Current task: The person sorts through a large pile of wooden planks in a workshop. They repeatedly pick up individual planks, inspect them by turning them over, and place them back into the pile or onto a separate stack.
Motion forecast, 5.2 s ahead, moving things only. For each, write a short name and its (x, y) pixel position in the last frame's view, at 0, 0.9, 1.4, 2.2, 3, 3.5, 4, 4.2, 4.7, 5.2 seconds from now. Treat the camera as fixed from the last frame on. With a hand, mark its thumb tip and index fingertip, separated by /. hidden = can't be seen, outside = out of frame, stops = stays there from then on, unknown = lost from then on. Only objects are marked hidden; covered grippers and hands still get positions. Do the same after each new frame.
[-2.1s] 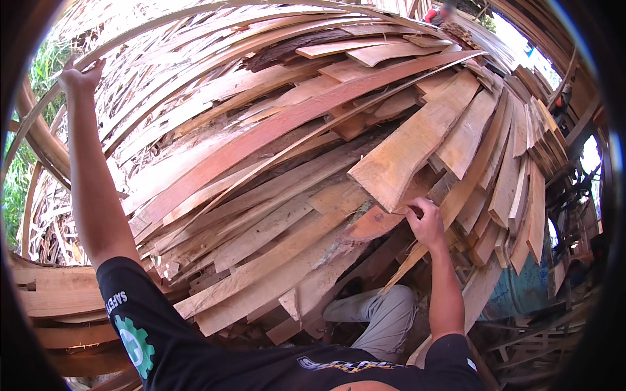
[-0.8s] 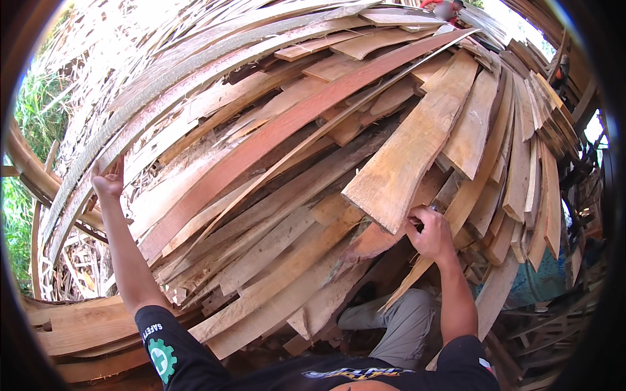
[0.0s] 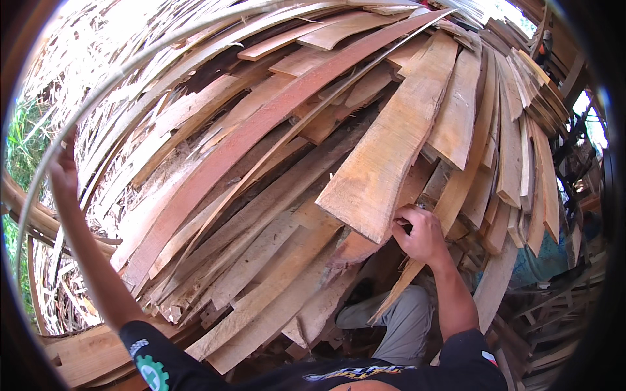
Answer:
long grey bark-edged slab: (127, 68) (425, 13) stops
wide orange plank: (284, 41) (284, 41) (284, 41) (311, 38) (375, 8) outside outside outside outside (283, 8)
left hand: (56, 147)/(66, 132) (200, 84)/(190, 84) (240, 61)/(238, 62) (269, 62)/(268, 61) (340, 3)/(334, 1) outside outside outside outside (146, 56)/(151, 53)
right hand: (396, 223)/(397, 220) (397, 225)/(399, 224) (384, 232)/(388, 231) (386, 231)/(386, 233) (388, 224)/(385, 224) (384, 226)/(382, 227) (387, 221)/(388, 222) (395, 222)/(393, 222) (394, 216)/(394, 215) (392, 212)/(393, 213)

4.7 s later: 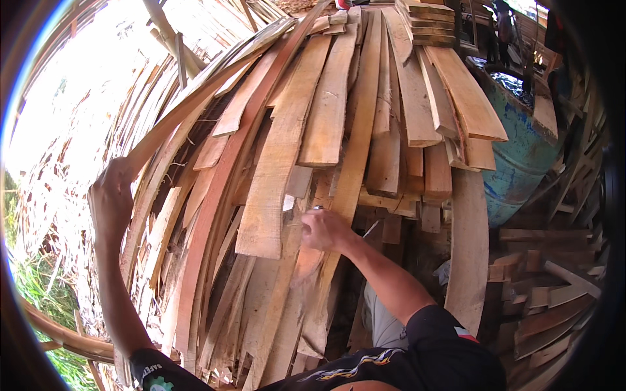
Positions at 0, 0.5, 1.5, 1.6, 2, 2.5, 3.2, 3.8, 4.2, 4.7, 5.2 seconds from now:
wide orange plank: (181, 110) (171, 126) (268, 128) (278, 134) (339, 182) (334, 205) (451, 247) (441, 230) (468, 278) (441, 260) (452, 247)
left hand: (122, 166)/(122, 164) (111, 210)/(113, 206) (282, 232)/(273, 231) (306, 268)/(302, 265) (421, 360)/(417, 340) (349, 310)/(357, 290) outside/(496, 367) (491, 350)/(487, 332) outside/(495, 370) (436, 311)/(448, 294) (466, 297)/(466, 281)
right hand: (307, 229)/(311, 227) (305, 227)/(309, 226) (268, 193)/(273, 206) (292, 207)/(290, 217) (409, 304)/(391, 293) (377, 318)/(366, 299) outside/(499, 379) (499, 361)/(499, 336) outside/(502, 379) outside/(499, 369) (491, 376)/(503, 353)

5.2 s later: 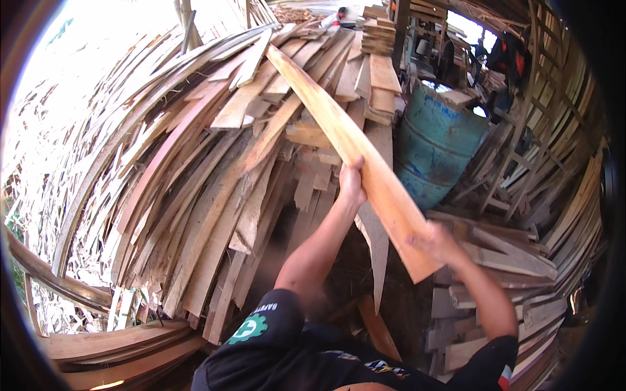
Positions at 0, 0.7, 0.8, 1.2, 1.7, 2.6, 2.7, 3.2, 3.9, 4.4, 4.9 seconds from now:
wide orange plank: (357, 152) (372, 158) (382, 165) (442, 224) (435, 238) (418, 175) (423, 171) (453, 185) (506, 321) (492, 372) (498, 388)
left hand: (361, 157)/(362, 153) (351, 133)/(360, 135) (366, 145)/(379, 151) (472, 266)/(492, 249) (392, 220)/(415, 209) (431, 250)/(434, 243) (429, 269)/(432, 262) (416, 312)/(418, 303) (473, 345)/(479, 336) (475, 369)/(476, 366) outside/(490, 385)
right hand: (410, 240)/(419, 230) (452, 282)/(461, 267) (464, 311)/(480, 289) (533, 383)/(541, 372) (510, 387)/(525, 370) (400, 378)/(417, 377) (389, 378)/(405, 380) (350, 380)/(361, 385) (320, 388)/outside (316, 390)/outside outside

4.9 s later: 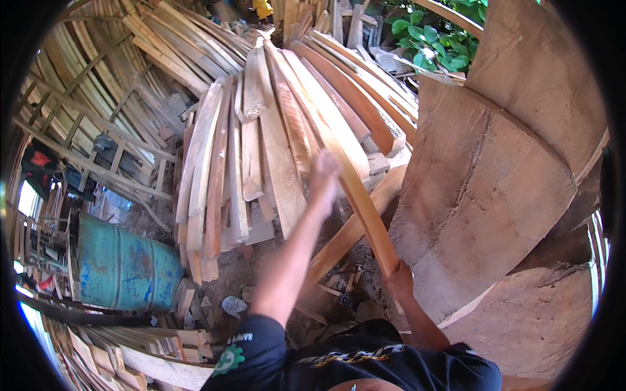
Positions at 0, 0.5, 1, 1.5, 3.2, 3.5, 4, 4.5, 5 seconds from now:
wide orange plank: (331, 142) (318, 142) (322, 102) (322, 102) hidden hidden hidden hidden hidden
left hand: (341, 161)/(328, 149) (325, 312)/(324, 300) (320, 338)/(315, 330) (323, 388)/(321, 387) outside unknown
right hand: (383, 277)/(396, 264) (350, 221)/(354, 221) (322, 146)/(327, 146) (298, 159)/(301, 147) (204, 353)/(188, 345) outside outside unknown

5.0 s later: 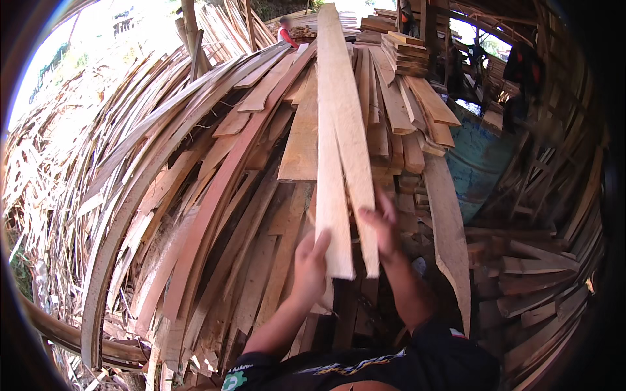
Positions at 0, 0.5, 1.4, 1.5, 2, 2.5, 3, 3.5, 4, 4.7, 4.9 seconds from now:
pale split plank: (340, 137) (367, 100) stops
long reddish plank: (227, 176) (227, 176) (221, 186) (217, 177) (164, 103) (175, 49) (164, 40) hidden hidden (76, 144) (135, 159)
left hand: (329, 224)/(338, 221) (303, 232)/(291, 212) (193, 283)/(178, 264) (183, 278)/(170, 256) (81, 186)/(83, 144) (70, 88)/(82, 62) (72, 77)/(88, 50) (81, 161)/(88, 132) (94, 178)/(99, 155) (87, 188)/(89, 160) (110, 215)/(105, 186)
right hand: (365, 202)/(365, 172) (414, 226)/(419, 210) (459, 266)/(471, 262) (461, 268)/(472, 264) (456, 266)/(466, 263) (453, 267)/(463, 263) (451, 269)/(463, 263) (464, 268)/(475, 260) (473, 271)/(483, 262) (460, 174)/(464, 175) (395, 124)/(399, 123)

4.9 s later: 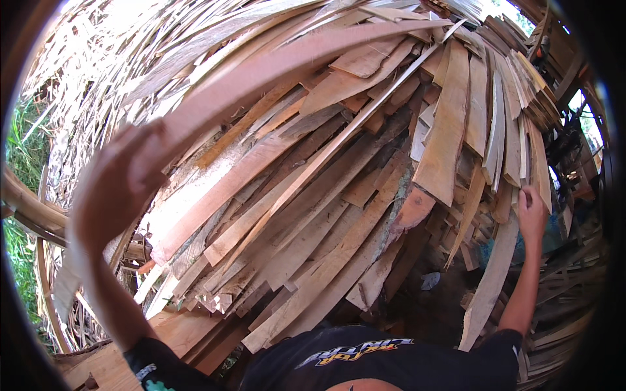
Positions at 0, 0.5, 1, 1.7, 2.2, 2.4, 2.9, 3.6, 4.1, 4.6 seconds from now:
long grey bark-edged slab: (201, 83) (201, 83) (158, 145) (27, 126) (46, 132) (59, 129) (154, 104) (88, 102) hidden hidden
long reddish plank: (240, 86) (306, 164) (310, 167) (289, 190) stops
left hand: (164, 168)/(164, 120) (259, 255)/(247, 231) (271, 257)/(252, 232) (154, 230)/(161, 216) (96, 185)/(107, 176) (124, 190)/(132, 188) (112, 176)/(119, 167) (54, 115)/(68, 108) unknown
right hand: (523, 193)/(524, 192) (262, 99)/(237, 71) (215, 96)/(209, 93) outside (207, 11)/outside (207, 21)/(195, 2) (210, 73)/(199, 60) (310, 52)/(305, 34) (269, 73)/(255, 49) (266, 70)/(254, 58)

